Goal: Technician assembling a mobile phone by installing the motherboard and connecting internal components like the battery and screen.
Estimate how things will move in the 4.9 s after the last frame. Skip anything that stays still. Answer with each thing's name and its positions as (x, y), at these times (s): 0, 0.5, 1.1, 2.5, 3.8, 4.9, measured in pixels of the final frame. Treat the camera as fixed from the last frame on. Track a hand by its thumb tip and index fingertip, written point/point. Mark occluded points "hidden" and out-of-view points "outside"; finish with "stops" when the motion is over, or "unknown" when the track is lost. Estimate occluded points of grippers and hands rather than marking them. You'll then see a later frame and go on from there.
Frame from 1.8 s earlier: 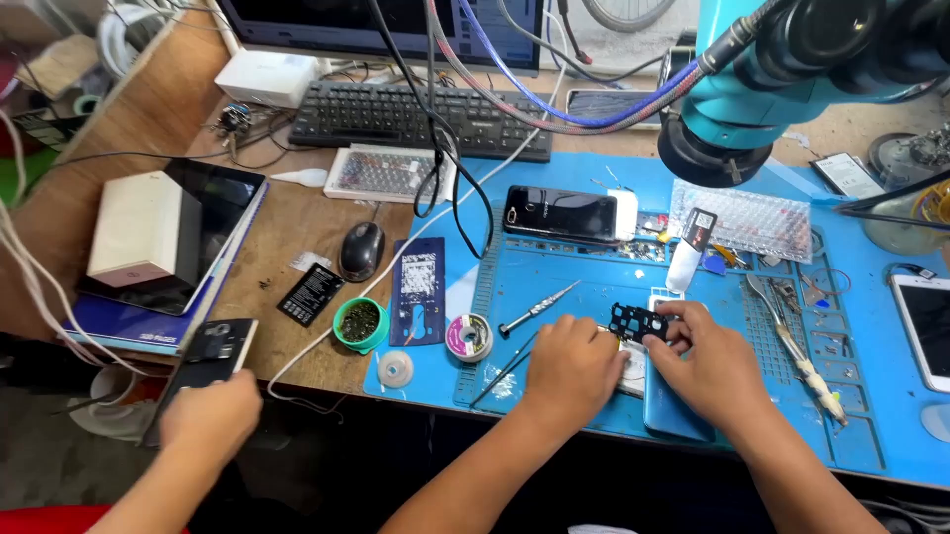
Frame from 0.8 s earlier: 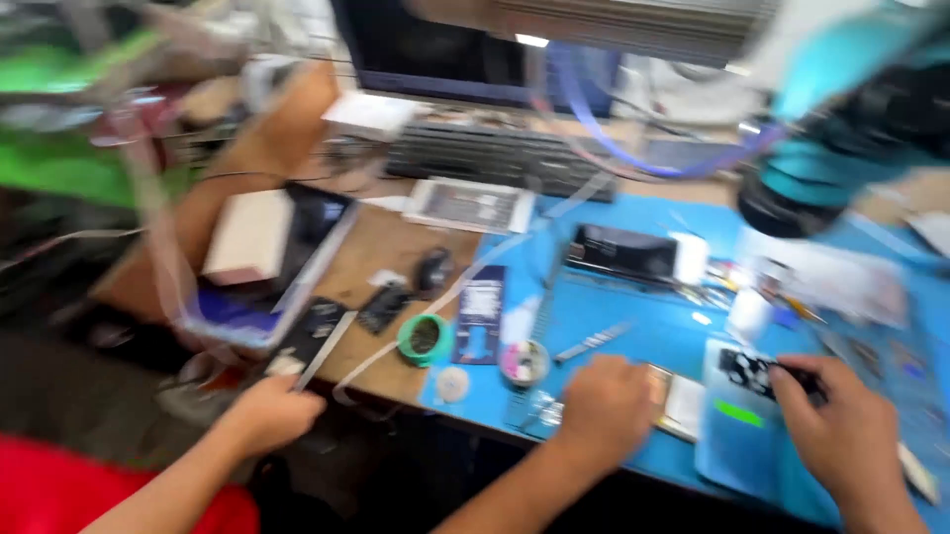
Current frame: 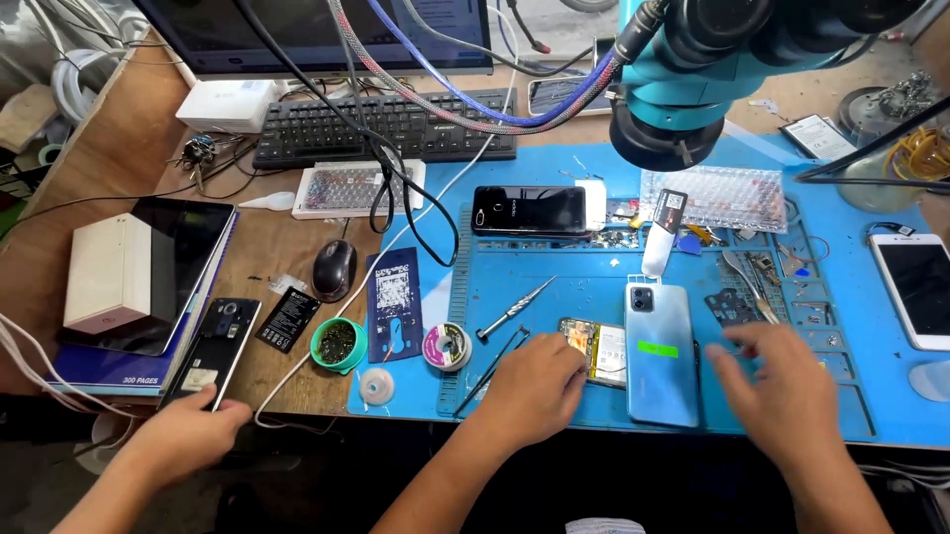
light blue phone back cover: (661, 355) (668, 355) (656, 357) (740, 270) stops
opened phone body with battery: (600, 353) (604, 347) (602, 342) (627, 362) stops
bubble wrap sleeve: (714, 197) (714, 197) (714, 197) (714, 197) (719, 183) (678, 483)
left hand: (584, 377)/(579, 373) (583, 374)/(582, 385) (592, 380)/(591, 373) (584, 380)/(569, 321) (594, 382)/(577, 323) (589, 462)/(595, 441)
right hand: (714, 353)/(725, 336) (681, 408)/(687, 383) (647, 431)/(658, 394) (646, 348)/(646, 341) (750, 168)/(785, 155) (766, 461)/(776, 474)

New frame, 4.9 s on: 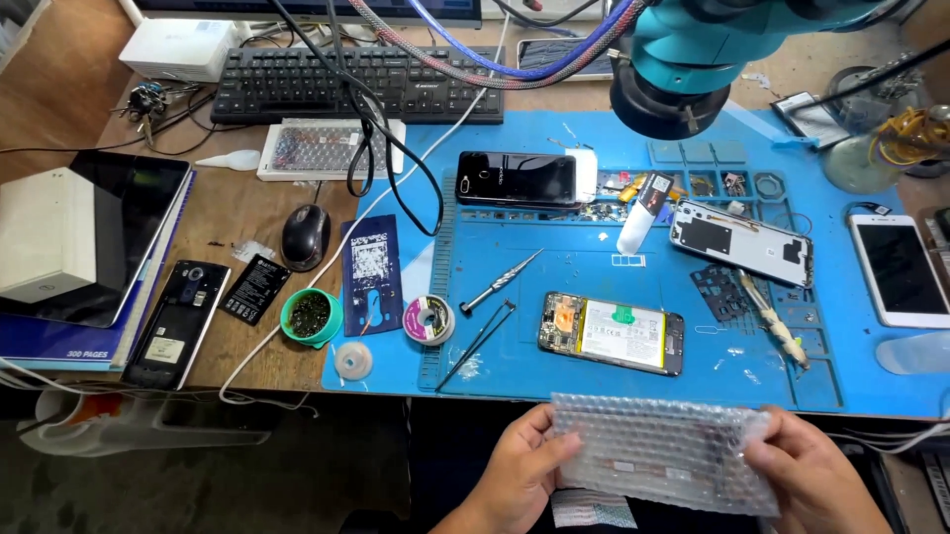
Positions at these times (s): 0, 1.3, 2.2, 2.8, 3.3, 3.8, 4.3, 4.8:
bubble wrap sleeve: (662, 452) (722, 212) stops
replacement phone screen with flex cable: (662, 461) (538, 449) (564, 473) (569, 472) (567, 471) (709, 486) (722, 409) (703, 348)
left hand: (576, 434)/(582, 413) (469, 431)/(477, 437) (496, 447)/(504, 452) (501, 446)/(513, 448) (497, 446)/(507, 447) (616, 442)/(621, 444) (618, 391)/(644, 393) (566, 322)/(576, 317)
right hand: (745, 430)/(754, 442) (673, 320)/(666, 310) (581, 331)/(586, 344) (581, 335)/(585, 337) (585, 329)/(583, 319) (744, 507)/(725, 432) (720, 459)/(711, 348) (707, 390)/(686, 316)

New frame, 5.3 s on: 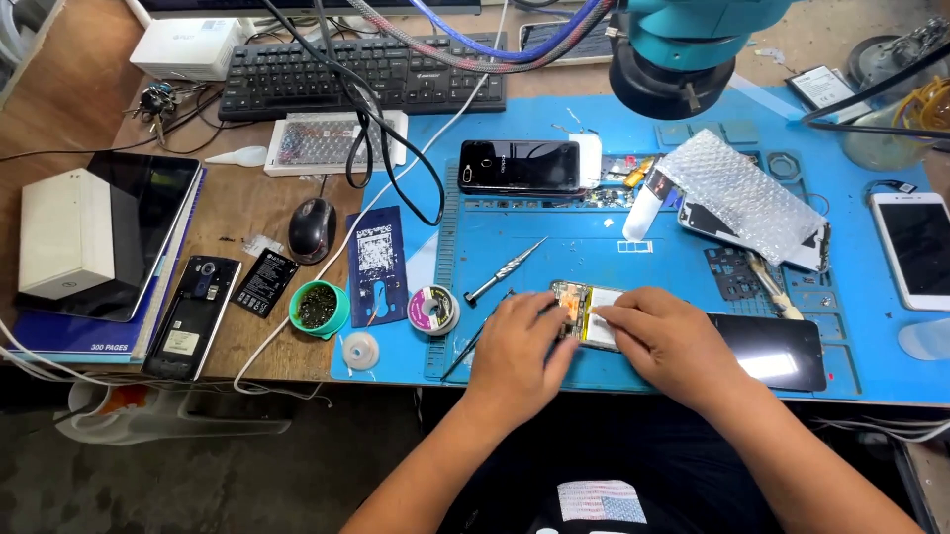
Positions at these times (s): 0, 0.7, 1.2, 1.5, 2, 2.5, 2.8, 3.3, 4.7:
left hand: (572, 341)/(566, 313) (563, 351)/(555, 282) (562, 350)/(555, 284) (562, 349)/(554, 285) (569, 350)/(563, 286) (553, 318)/(568, 292) (553, 324)/(569, 298) (554, 323)/(579, 311) (557, 323)/(578, 295)
right hand: (616, 325)/(605, 317) (590, 331)/(590, 332) (591, 329)/(586, 334) (590, 332)/(583, 333) (587, 346)/(587, 336) (603, 288)/(594, 281) (586, 295)/(588, 290) (586, 295)/(592, 289) (598, 282)/(593, 286)

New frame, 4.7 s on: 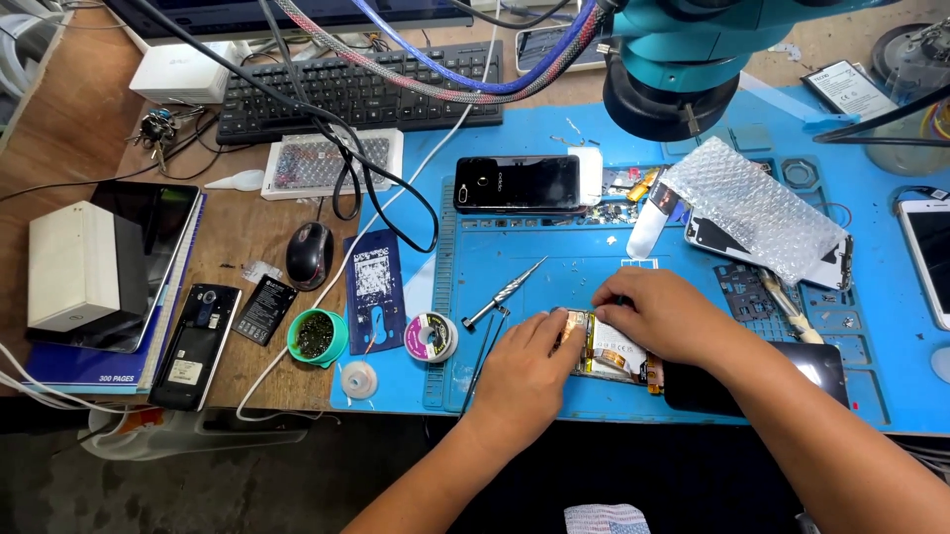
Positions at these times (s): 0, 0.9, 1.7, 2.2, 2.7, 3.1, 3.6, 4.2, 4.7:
replacement phone screen with flex cable: (757, 378) (757, 378) (757, 378) (757, 378) (757, 378) (757, 378) (788, 388) (565, 314) (551, 307)
white charging cable: hidden hidden hidden (916, 450) (916, 450) (911, 449) (895, 453) (899, 483) (909, 511)
left hand: (557, 354)/(578, 325) (534, 372)/(549, 357) (554, 393)/(572, 369) (697, 430)/(724, 359) (758, 502)/(780, 451) (675, 514)/(677, 493) (744, 426)/(782, 344) (569, 362)/(570, 308) (555, 350)/(558, 308)
right hand: (601, 308)/(596, 311) (594, 471)/(606, 427) (568, 457)/(603, 388) (878, 487)/(881, 469) (782, 500)/(806, 475) (828, 447)/(814, 449) (810, 474)/(822, 466) (825, 460)/(819, 453) (825, 488)/(813, 478)

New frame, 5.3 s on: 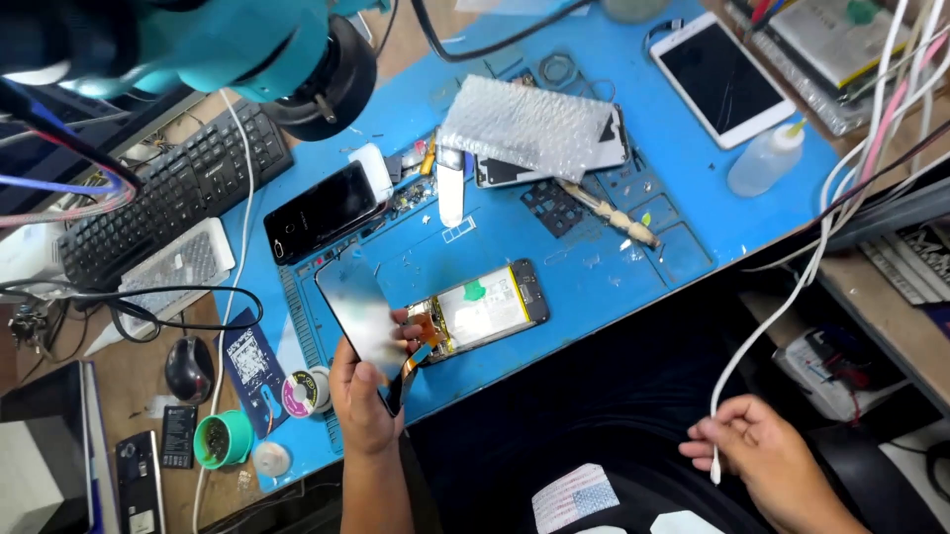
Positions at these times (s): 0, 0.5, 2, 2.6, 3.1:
white charging cable: (723, 386) (771, 294) (729, 290) (721, 289) (697, 290)
right hand: (708, 425)/(716, 424) (667, 344)/(652, 325) (558, 278)/(554, 276) (553, 282)/(552, 275) (548, 285)/(551, 282)

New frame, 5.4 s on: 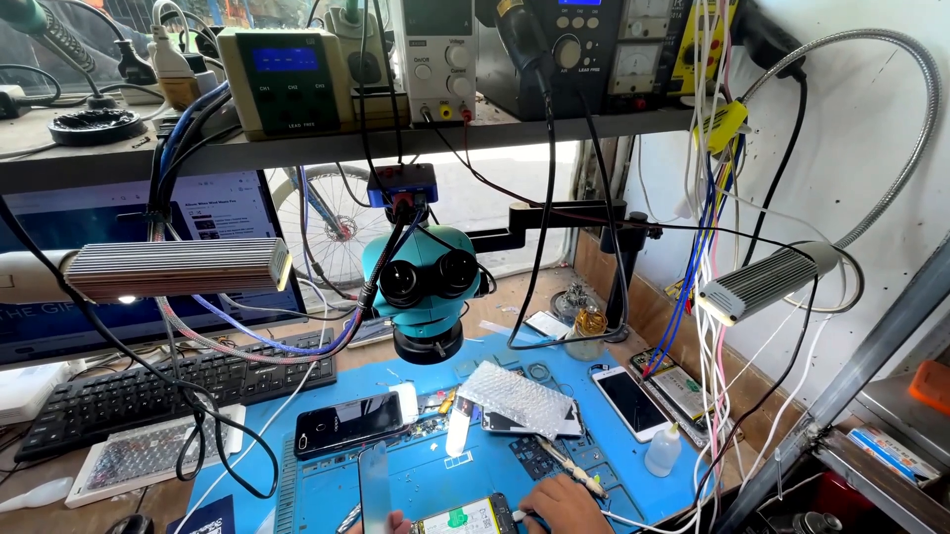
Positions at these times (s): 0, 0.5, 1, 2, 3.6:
replacement phone screen with flex cable: hidden hidden (376, 489) (513, 480) (501, 491)
right hand: (526, 509)/(523, 509) (525, 509)/(521, 507) (524, 512)/(521, 506) (578, 481)/(582, 448) (564, 491)/(559, 517)

